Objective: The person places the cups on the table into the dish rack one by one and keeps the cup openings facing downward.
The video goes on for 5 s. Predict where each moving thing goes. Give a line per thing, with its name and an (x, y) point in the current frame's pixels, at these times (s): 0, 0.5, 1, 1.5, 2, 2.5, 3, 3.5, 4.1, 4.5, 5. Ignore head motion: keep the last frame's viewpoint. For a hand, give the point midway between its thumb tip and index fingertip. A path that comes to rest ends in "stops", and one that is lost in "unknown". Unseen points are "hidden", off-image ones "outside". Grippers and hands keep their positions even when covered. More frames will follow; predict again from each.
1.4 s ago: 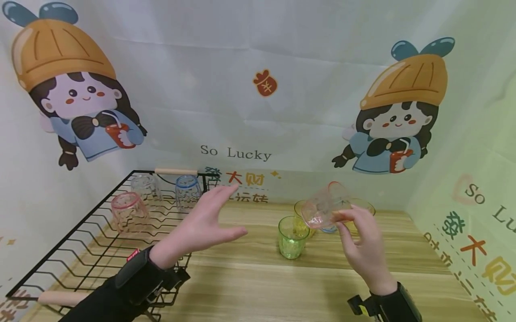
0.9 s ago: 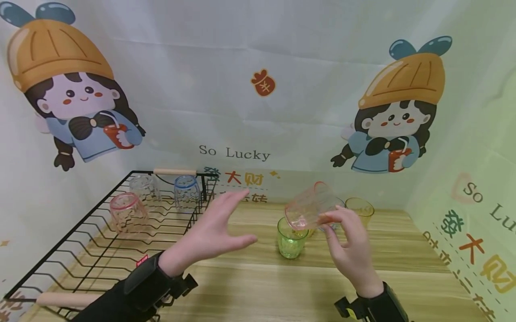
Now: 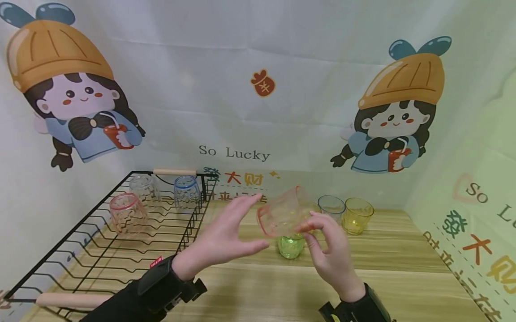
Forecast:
pink transparent cup: (285, 212) (277, 214) (279, 213) (275, 213) (262, 206) (246, 201) (225, 189) (214, 183) (203, 185) (193, 188) (186, 191)
left hand: (258, 214) (262, 213) (261, 210) (256, 208) (245, 202) (230, 197) (210, 186) (201, 179) (193, 178) (186, 180) (182, 183)
right hand: (292, 224) (287, 227) (286, 228) (285, 225) (287, 224) (293, 226) (300, 227) (304, 226) (306, 228) stops

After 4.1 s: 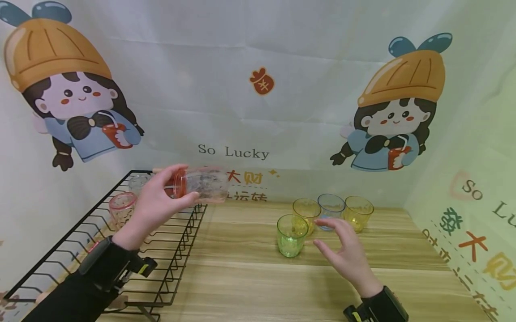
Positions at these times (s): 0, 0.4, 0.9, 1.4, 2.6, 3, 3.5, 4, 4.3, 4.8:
pink transparent cup: (202, 184) (191, 188) (185, 191) (179, 194) (175, 203) (175, 205) (175, 207) (176, 210) stops
left hand: (192, 178) (185, 180) (181, 183) (175, 186) (171, 192) (174, 192) (176, 195) (180, 199) stops
right hand: (305, 227) (304, 230) (306, 230) (305, 231) (300, 226) (296, 226) (291, 225) stops

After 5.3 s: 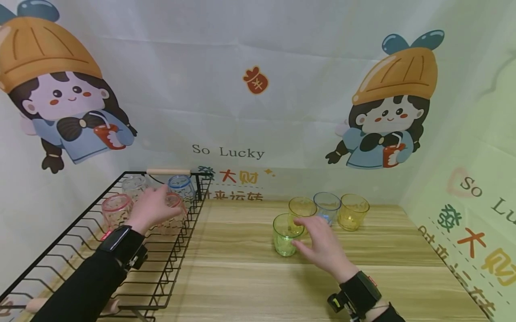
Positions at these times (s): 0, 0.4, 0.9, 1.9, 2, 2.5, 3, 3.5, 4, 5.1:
green transparent cup: (287, 234) (287, 234) (287, 234) (287, 234) (287, 234) (286, 235) (288, 235) (288, 237) (287, 232) (282, 219)
left hand: (176, 194) (175, 189) (178, 188) (187, 191) (188, 191) (200, 193) (214, 198) (223, 201) (226, 200) (236, 207)
right hand: (285, 226) (283, 229) (280, 230) (276, 231) (275, 231) (274, 233) (277, 234) (279, 235) (279, 232) (280, 223)

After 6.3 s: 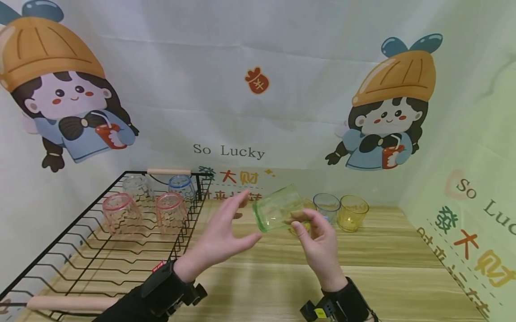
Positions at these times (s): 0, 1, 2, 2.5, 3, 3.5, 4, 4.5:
green transparent cup: (278, 209) (277, 206) (271, 206) (261, 204) (253, 200) (242, 197) (230, 199) (217, 203)
left hand: (250, 209) (255, 205) (253, 204) (244, 202) (235, 198) (224, 196) (212, 196) (202, 195)
right hand: (284, 215) (283, 216) (279, 217) (285, 215) (293, 215) (301, 216) (305, 218) (308, 217)

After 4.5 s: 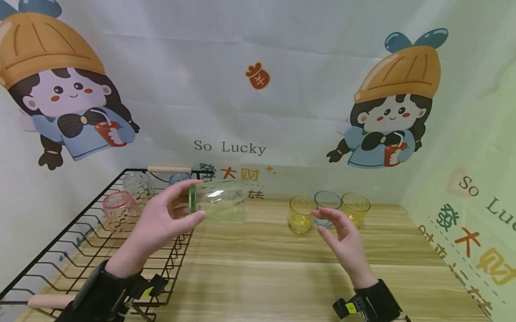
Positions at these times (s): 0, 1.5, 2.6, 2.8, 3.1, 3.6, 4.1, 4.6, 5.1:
green transparent cup: (218, 201) (183, 220) (154, 227) (152, 227) (147, 231) (137, 235) (128, 237) (114, 239) (108, 237)
left hand: (203, 194) (176, 207) (156, 213) (154, 214) (149, 217) (138, 219) (127, 220) (115, 221) (110, 219)

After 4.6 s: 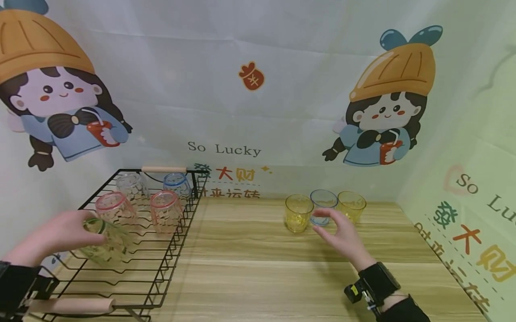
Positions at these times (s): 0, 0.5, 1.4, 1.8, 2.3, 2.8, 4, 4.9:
green transparent cup: (107, 241) (100, 239) stops
right hand: (304, 216) (303, 211) (299, 208) (298, 208) (297, 209) stops

